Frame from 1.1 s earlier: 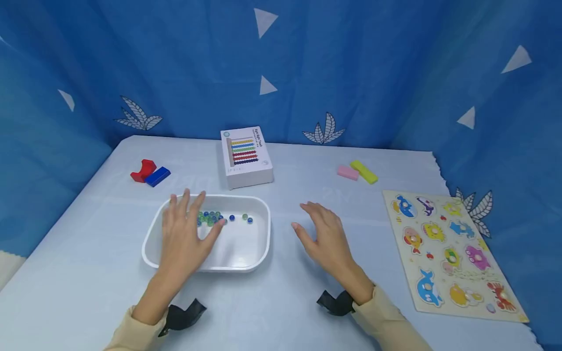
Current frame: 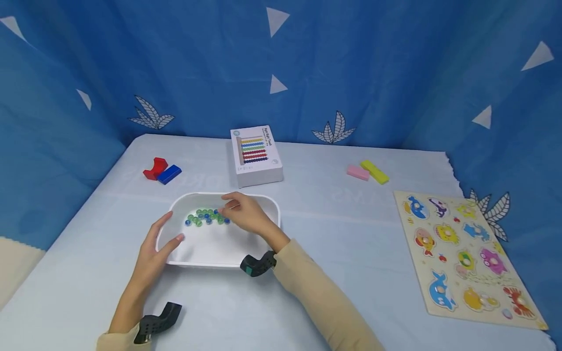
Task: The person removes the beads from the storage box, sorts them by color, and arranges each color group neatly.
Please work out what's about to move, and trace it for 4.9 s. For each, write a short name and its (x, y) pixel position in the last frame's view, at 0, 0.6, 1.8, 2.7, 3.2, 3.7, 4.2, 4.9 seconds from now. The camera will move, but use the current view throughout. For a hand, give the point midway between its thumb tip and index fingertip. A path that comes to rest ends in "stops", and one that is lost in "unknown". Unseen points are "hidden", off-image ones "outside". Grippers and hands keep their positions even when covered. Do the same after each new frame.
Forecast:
dark green glass marble: hidden hidden (225, 215) (302, 204) (296, 210) stops
right hand: (218, 205) (230, 217) (225, 219) (301, 206) (295, 212) stops

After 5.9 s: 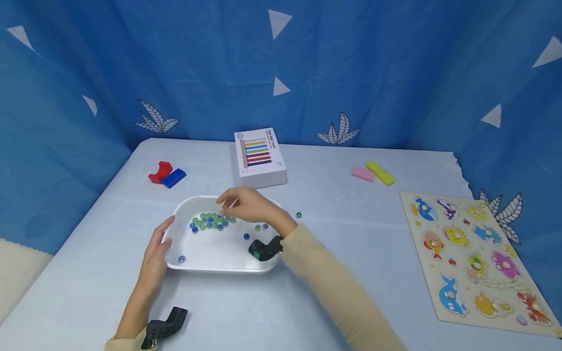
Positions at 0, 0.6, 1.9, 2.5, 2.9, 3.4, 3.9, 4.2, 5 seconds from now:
green glass marble: hidden (213, 223) (237, 198) (317, 215) (312, 217) stops
right hand: (218, 209) (207, 228) (237, 200) (317, 216) (313, 218) (313, 219) (306, 209) (249, 202) (207, 221)

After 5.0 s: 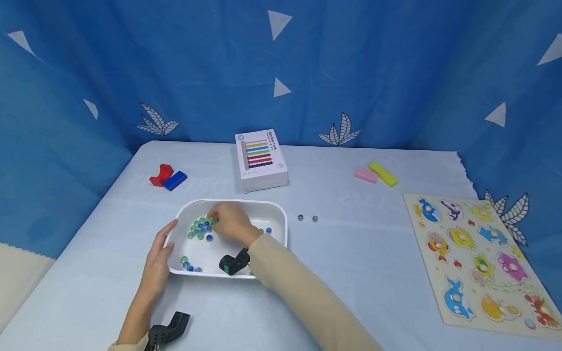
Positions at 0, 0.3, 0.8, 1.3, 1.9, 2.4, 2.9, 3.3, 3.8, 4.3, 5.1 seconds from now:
green glass marble: hidden (209, 220) (238, 201) (334, 211) (331, 221) stops
green glass marble: hidden hidden hidden hidden hidden hidden hidden hidden hidden (185, 251) (188, 227)
right hand: (208, 224) (205, 227) (237, 203) (331, 212) (330, 223) (331, 222) (328, 214) (257, 200) (186, 229) (182, 253) (187, 232)

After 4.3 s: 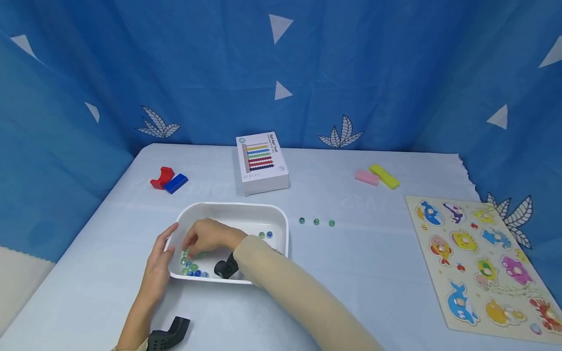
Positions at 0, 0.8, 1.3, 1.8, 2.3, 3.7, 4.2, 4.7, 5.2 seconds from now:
green glass marble: (185, 253) (188, 230) (319, 203) (351, 225) (347, 225) hidden (347, 225) stops
right hand: (183, 256) (187, 235) (317, 207) (352, 227) (348, 227) (329, 218) (241, 240) (239, 247) (237, 249)

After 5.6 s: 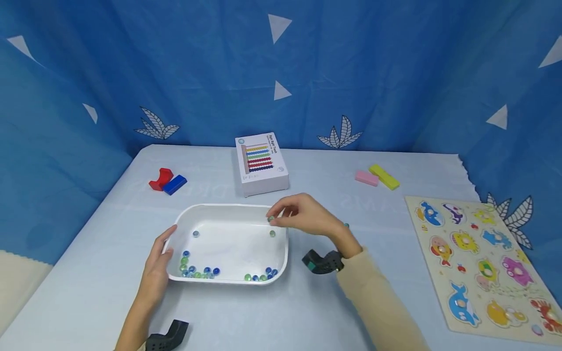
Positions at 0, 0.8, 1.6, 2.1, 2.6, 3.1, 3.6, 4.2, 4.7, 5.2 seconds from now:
dark green glass marble: (270, 218) (360, 227) stops
green glass marble: hidden hidden hidden hidden hidden hidden hidden hidden (191, 256) (341, 204)
right hand: (270, 222) (362, 230) (363, 230) (361, 230) (319, 216) (195, 246) (177, 272) (182, 280) (191, 259) (340, 207)

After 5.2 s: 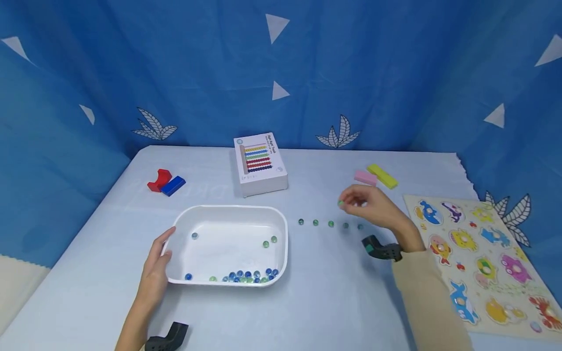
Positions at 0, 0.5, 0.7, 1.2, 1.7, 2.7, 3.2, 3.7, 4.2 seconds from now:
green glass marble: (341, 204) (377, 229) stops
right hand: (340, 206) (378, 232) (378, 232) (376, 232) (376, 232) (340, 214) (233, 233) (217, 244) (201, 239)

